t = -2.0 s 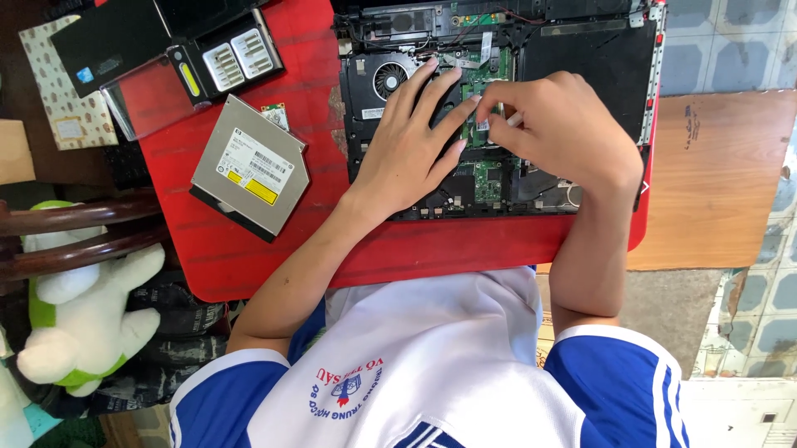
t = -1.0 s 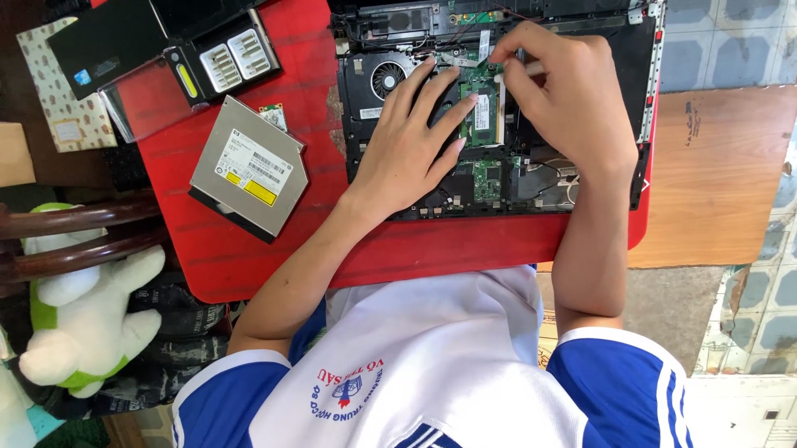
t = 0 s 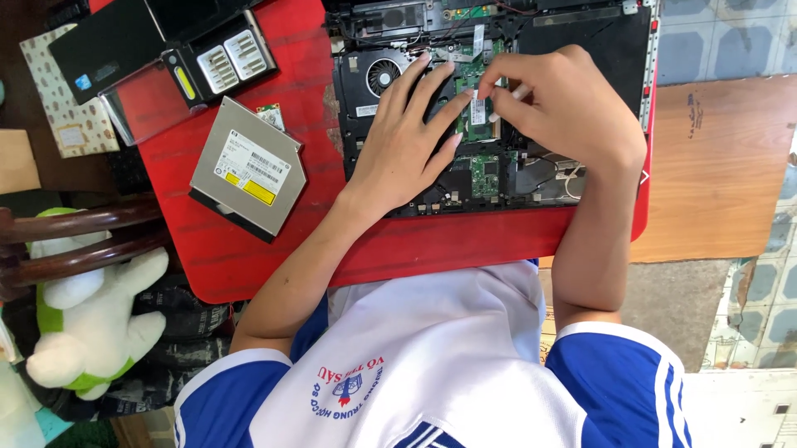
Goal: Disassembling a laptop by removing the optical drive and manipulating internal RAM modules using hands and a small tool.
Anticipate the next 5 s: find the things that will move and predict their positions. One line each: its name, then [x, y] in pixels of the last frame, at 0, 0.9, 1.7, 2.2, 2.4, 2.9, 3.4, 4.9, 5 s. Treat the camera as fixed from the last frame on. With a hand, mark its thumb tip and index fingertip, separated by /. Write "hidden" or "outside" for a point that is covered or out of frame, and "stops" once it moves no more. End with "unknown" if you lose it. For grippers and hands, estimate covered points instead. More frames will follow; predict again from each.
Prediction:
small white screwdriver: [519, 92] [512, 106] [534, 93] [522, 95] [534, 85] [524, 83] [529, 81] [526, 72] [525, 70]
left hand: [457, 128]/[469, 93] [456, 128]/[467, 92] [457, 131]/[464, 91] [459, 129]/[461, 83] [458, 130]/[459, 84] [457, 130]/[460, 85] [457, 129]/[460, 88] [471, 125]/[466, 63] [472, 125]/[466, 60]
right hand: [503, 91]/[484, 100] [497, 107]/[490, 123] [510, 105]/[509, 96] [502, 106]/[508, 100] [515, 89]/[520, 92] [510, 91]/[507, 88] [510, 84]/[510, 89] [506, 76]/[504, 78] [505, 74]/[505, 78]

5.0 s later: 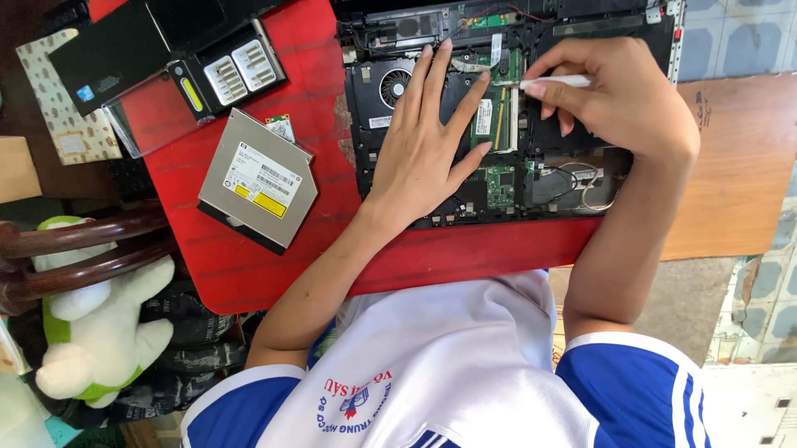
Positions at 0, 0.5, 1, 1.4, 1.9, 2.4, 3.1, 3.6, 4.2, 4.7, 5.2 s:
small white screwdriver: [549, 82] [554, 82] [554, 82] [563, 81] [564, 83] [576, 69] [550, 70] [530, 66] [526, 69] stops
green RAM module with white label: [488, 117] [488, 119] [488, 118] [490, 119] [493, 120] [497, 70] [327, 65] [368, 87] [390, 82] stops
left hand: [491, 137]/[488, 72] [497, 144]/[478, 80] [476, 152]/[479, 74] [474, 149]/[468, 94] [492, 149]/[468, 99] [500, 88]/[489, 72] [333, 54]/[331, 55] [375, 83]/[376, 72] [387, 96]/[388, 72] [386, 92]/[384, 65] [388, 94]/[389, 71]
right hand: [529, 86]/[528, 90] [530, 86]/[532, 87] [537, 85]/[537, 91] [541, 85]/[541, 89] [540, 84]/[541, 91] [546, 69]/[548, 72] [516, 84]/[529, 78] [512, 64]/[507, 73] [506, 61]/[506, 73] [501, 73]/[506, 81] [499, 74]/[503, 81]

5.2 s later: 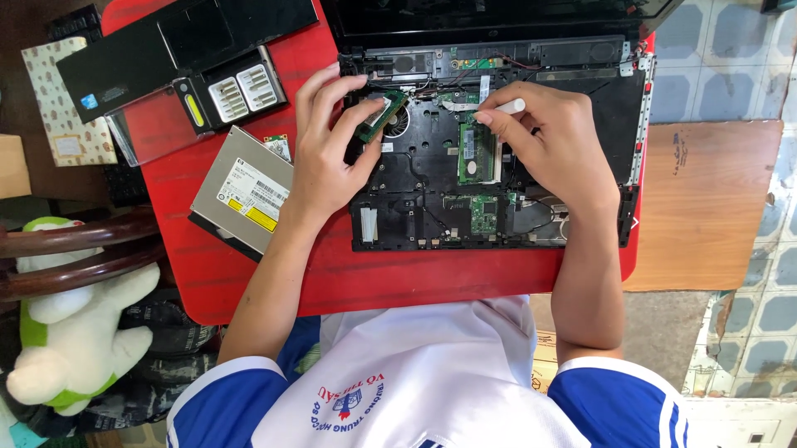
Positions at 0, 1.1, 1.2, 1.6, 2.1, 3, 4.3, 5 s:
small white screwdriver: [503, 111] [489, 154] [491, 152] [489, 163] [521, 119] [511, 138] [527, 122] [514, 130]
left hand: [379, 122]/[381, 102] [380, 121]/[384, 100] [379, 122]/[385, 101] [395, 130]/[389, 97] [467, 160]/[453, 138] [468, 173]/[467, 126] [464, 166]/[466, 120] [468, 168]/[474, 125]
right hand: [481, 112]/[485, 118] [464, 162]/[486, 175] [463, 162]/[486, 176] [469, 175]/[473, 178] [497, 117]/[502, 132] [500, 147]/[486, 139] [503, 122]/[501, 131] [499, 137]/[488, 137]

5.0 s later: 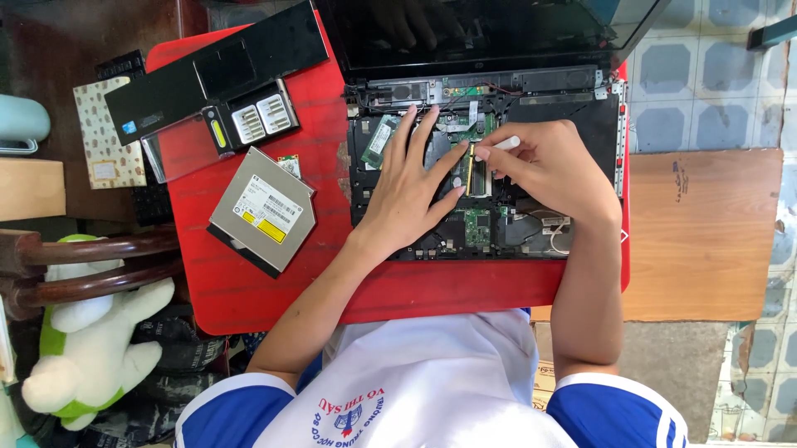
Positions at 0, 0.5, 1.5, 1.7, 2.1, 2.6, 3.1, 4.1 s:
small white screwdriver: [499, 147] [502, 145] [498, 145] [494, 145] [498, 139] [481, 157] [504, 153] [487, 136]
green RAM module with orange sticker: [462, 171] [462, 169] [452, 167] [439, 155] [430, 144] [431, 147] [459, 134] [418, 145]
left hand: [461, 185]/[466, 145] [467, 190]/[469, 148] [462, 180]/[461, 150] [447, 163]/[454, 145] [419, 144]/[433, 136] [403, 142]/[431, 137] [438, 165]/[435, 135] [419, 144]/[421, 152]
right hand: [486, 153]/[477, 154] [487, 153]/[480, 152] [483, 149]/[472, 147] [478, 149]/[468, 145] [483, 140]/[472, 137] [462, 148]/[458, 170] [485, 122]/[484, 163] [481, 109]/[461, 132]

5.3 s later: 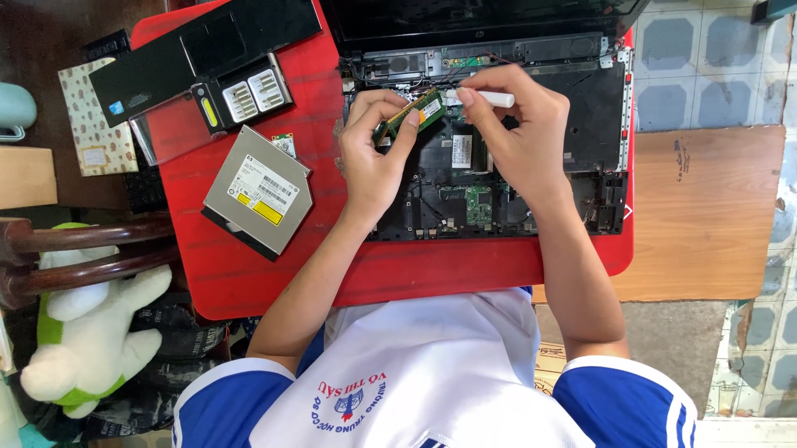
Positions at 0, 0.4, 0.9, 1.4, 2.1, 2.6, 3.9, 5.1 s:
small white screwdriver: [481, 98] [486, 101] [495, 98] [490, 106] [482, 108] [481, 102] [473, 111] [478, 117]
left hand: [413, 113]/[410, 125] [418, 116]/[409, 126] [417, 115]/[411, 113] [416, 116]/[413, 111] [424, 120]/[416, 122] [409, 108]/[406, 103] [426, 120]/[422, 114] [417, 113]/[415, 114]
right hand: [463, 90]/[464, 90] [475, 84]/[471, 84] [484, 84]/[481, 77] [475, 89]/[475, 87] [465, 94]/[469, 88] [466, 95]/[464, 91] [459, 101]/[449, 96] [468, 104]/[462, 101]

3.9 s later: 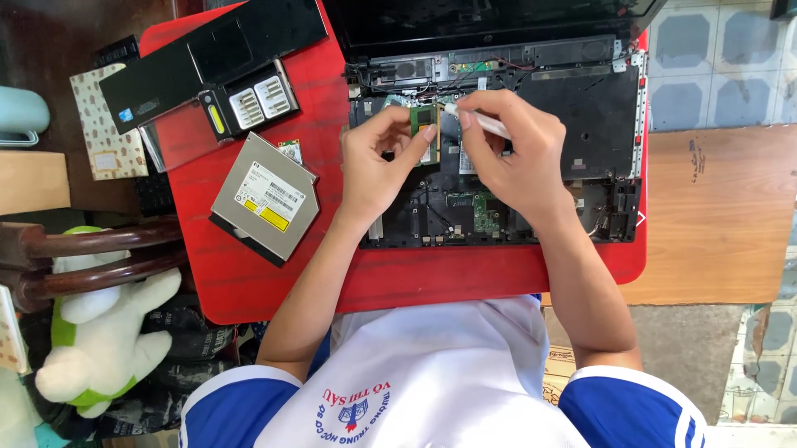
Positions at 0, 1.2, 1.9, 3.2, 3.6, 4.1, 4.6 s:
small white screwdriver: [481, 121] [486, 127] [486, 122] [479, 116] [481, 120] [480, 118] [488, 107]
green RAM module with orange sticker: [425, 133] [422, 125] [425, 123] [424, 120] [426, 120] [423, 121] [407, 120]
left hand: [433, 128]/[429, 123] [424, 122]/[422, 123] [426, 123]/[423, 120] [429, 123]/[426, 117] [429, 125]/[424, 122] [428, 126]/[421, 125] [410, 117]/[413, 111]
right hand: [466, 111]/[456, 106] [476, 113]/[470, 111] [474, 110]/[467, 106] [462, 112]/[462, 89] [465, 109]/[459, 92] [466, 115]/[466, 98] [474, 104]/[477, 87]

